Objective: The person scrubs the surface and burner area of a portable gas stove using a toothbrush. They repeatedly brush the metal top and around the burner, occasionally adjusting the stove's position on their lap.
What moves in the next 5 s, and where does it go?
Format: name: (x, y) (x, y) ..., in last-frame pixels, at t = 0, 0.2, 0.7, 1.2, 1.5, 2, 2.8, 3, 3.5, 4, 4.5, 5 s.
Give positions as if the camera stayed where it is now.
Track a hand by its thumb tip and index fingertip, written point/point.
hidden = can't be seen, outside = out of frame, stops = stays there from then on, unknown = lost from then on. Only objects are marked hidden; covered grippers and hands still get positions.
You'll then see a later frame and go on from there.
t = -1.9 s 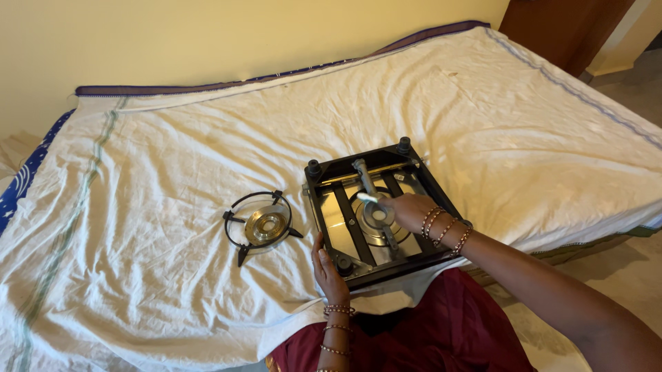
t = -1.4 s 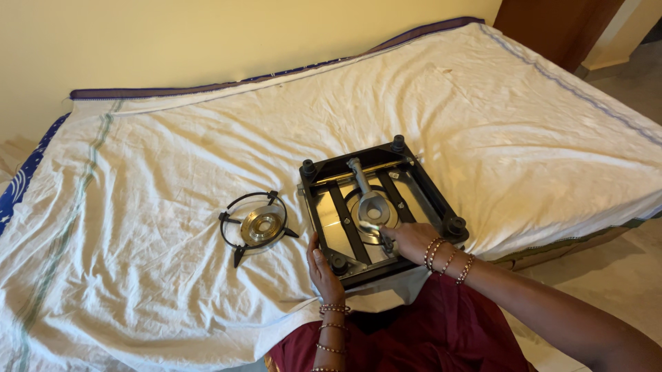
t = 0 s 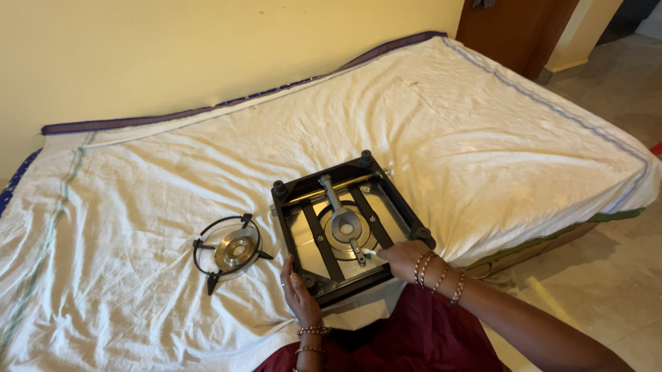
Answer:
green and white toothbrush: (376, 256) (378, 253) (372, 267) (332, 278) (348, 291) (314, 263) (293, 206) (297, 207) (305, 196) (330, 178) (370, 169) (415, 189)
left hand: (293, 274)/(290, 257) (293, 275)/(291, 257) (293, 279)/(292, 259) (292, 278)/(294, 259) (291, 275)/(286, 258) (296, 273)/(283, 256) (304, 261)/(290, 245) (305, 260)/(290, 243) (308, 257)/(290, 240) (304, 265)/(287, 246) stops
right hand: (400, 261)/(379, 253) (405, 262)/(384, 251) (409, 278)/(380, 267) (365, 304)/(341, 278) (387, 307)/(357, 289) (344, 272)/(320, 263) (307, 227)/(297, 207) (312, 231)/(302, 209) (323, 215)/(311, 197) (336, 187)/(335, 181) (379, 180)/(374, 172) (408, 206)/(422, 183)

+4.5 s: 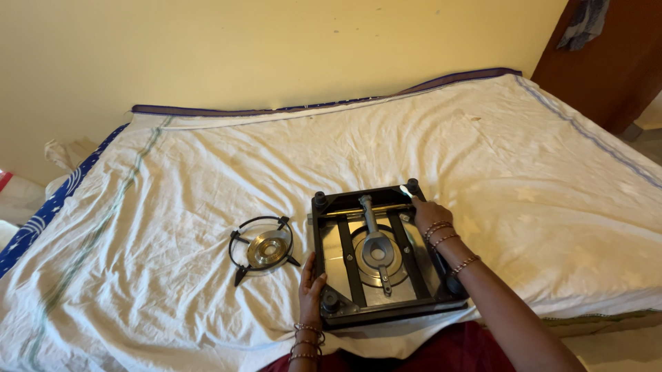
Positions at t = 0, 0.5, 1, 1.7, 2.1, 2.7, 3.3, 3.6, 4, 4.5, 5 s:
black and steel portable gas stove: (380, 253) (378, 252) (378, 250) (369, 251) (363, 252) stops
green and white toothbrush: (412, 196) (455, 227) (449, 236) (431, 227) (430, 227) (393, 319) (406, 313) (450, 291) (361, 318) stops
left hand: (325, 275)/(313, 254) (322, 276)/(310, 257) (321, 278)/(313, 264) (318, 298)/(305, 281) (308, 302)/(301, 286) (346, 316)/(309, 291) (342, 327)/(312, 295) stops
right hand: (419, 209)/(415, 200) (445, 242)/(464, 221) (443, 257)/(450, 239) (438, 255)/(435, 230) (436, 247)/(435, 227) (424, 342)/(405, 313) (441, 346)/(423, 315) (476, 330)/(460, 297) (394, 351)/(373, 320) (392, 363)/(367, 327) (397, 356)/(371, 325)

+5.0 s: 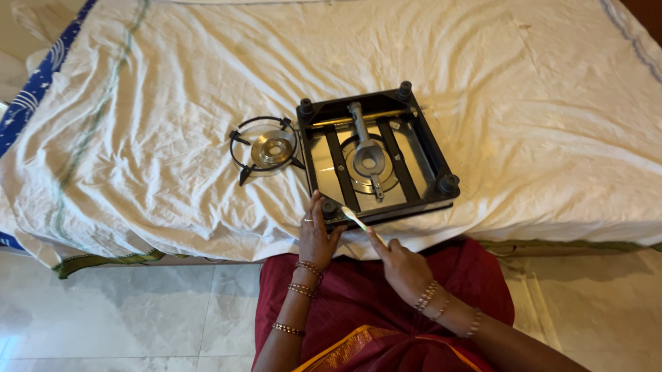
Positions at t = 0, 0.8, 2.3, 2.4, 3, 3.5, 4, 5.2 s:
green and white toothbrush: (361, 224) (411, 218) (334, 198) (332, 191) (312, 130) (320, 158) (353, 209) (423, 221)
left hand: (344, 226)/(320, 195) (343, 226)/(320, 195) (343, 228)/(314, 205) (343, 228)/(315, 206) (338, 226)/(317, 206) (336, 223)/(314, 204) (337, 224)/(313, 206) (339, 230)/(312, 213)
right hand: (391, 254)/(372, 227) (435, 248)/(424, 218) (371, 211)/(344, 197) (366, 203)/(339, 189) (335, 146)/(317, 131) (341, 171)/(325, 160) (377, 226)/(359, 208) (450, 244)/(431, 223)

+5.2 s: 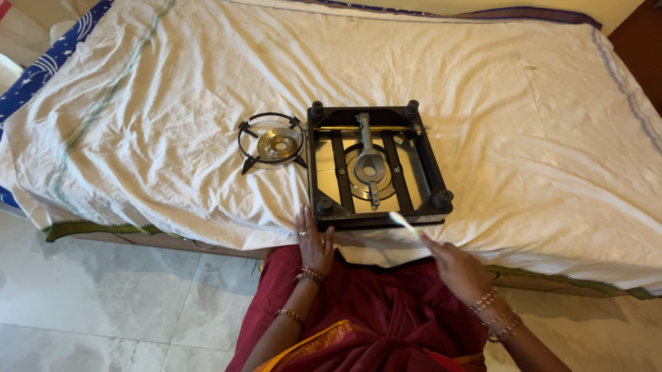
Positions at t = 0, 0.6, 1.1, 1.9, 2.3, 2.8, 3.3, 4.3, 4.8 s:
green and white toothbrush: (412, 229) (435, 224) (434, 223) (432, 220) (435, 218) (443, 218) (468, 219) (437, 159) (424, 132)
left hand: (331, 227)/(308, 207) (406, 228)/(405, 203) (401, 225)/(401, 204) (405, 227)/(401, 206) (406, 228)/(399, 207) (406, 228)/(399, 208) (416, 222)/(403, 207) (428, 224)/(416, 203) (427, 224)/(416, 202)
right hand: (434, 254)/(419, 231) (458, 254)/(444, 230) (455, 253)/(442, 228) (452, 250)/(440, 226) (454, 248)/(442, 225) (463, 250)/(453, 226) (482, 246)/(476, 220) (453, 179)/(442, 162) (434, 147)/(427, 133)

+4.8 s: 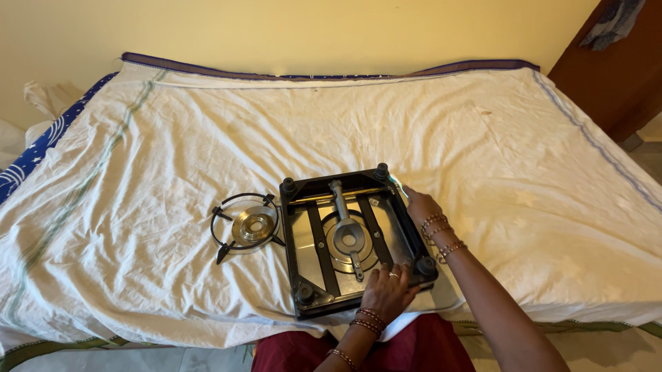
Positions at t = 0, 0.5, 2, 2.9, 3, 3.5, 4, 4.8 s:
green and white toothbrush: (400, 187) (395, 185) (382, 187) (313, 205) (314, 201) (304, 214) (292, 197) (333, 273)
left hand: (418, 289)/(403, 264) (417, 288)/(402, 263) (303, 273)/(292, 248) (304, 272)/(289, 247) (303, 272)/(289, 247) (310, 273)/(288, 247) (309, 275)/(287, 246) (293, 269)/(286, 247)
right hand: (413, 202)/(404, 188) (404, 202)/(401, 190) (388, 202)/(384, 186) (320, 221)/(318, 204) (321, 218)/(319, 203) (318, 233)/(311, 216) (311, 209)/(297, 195) (355, 276)/(337, 266)

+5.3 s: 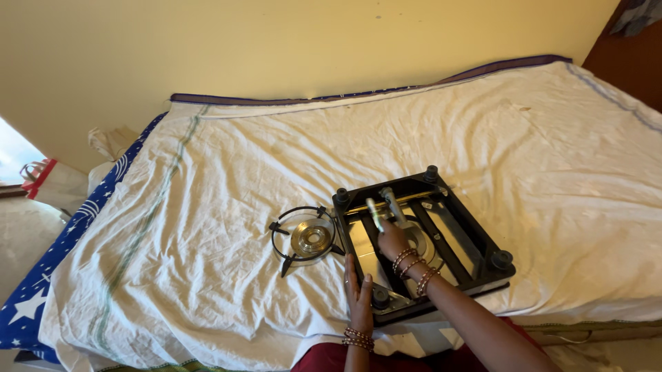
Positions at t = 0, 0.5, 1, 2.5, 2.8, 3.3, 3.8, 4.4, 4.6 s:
green and white toothbrush: (375, 217) (379, 203) (377, 210) (372, 234) (387, 230) (378, 230) (383, 229) (376, 228) (365, 225)
left hand: (368, 273)/(348, 254) (368, 277)/(349, 255) (363, 281)/(347, 261) (371, 274)/(352, 253) (371, 274)/(351, 252) (368, 276)/(351, 253) (367, 277)/(349, 256) (356, 281)/(346, 263) (356, 283)/(346, 265)
right hand: (380, 234)/(377, 217) (380, 225)/(382, 205) (377, 230)/(380, 213) (374, 230)/(366, 228) (385, 231)/(384, 222) (380, 225)/(378, 226) (384, 225)/(381, 224) (373, 232)/(375, 220) (369, 240)/(368, 225)

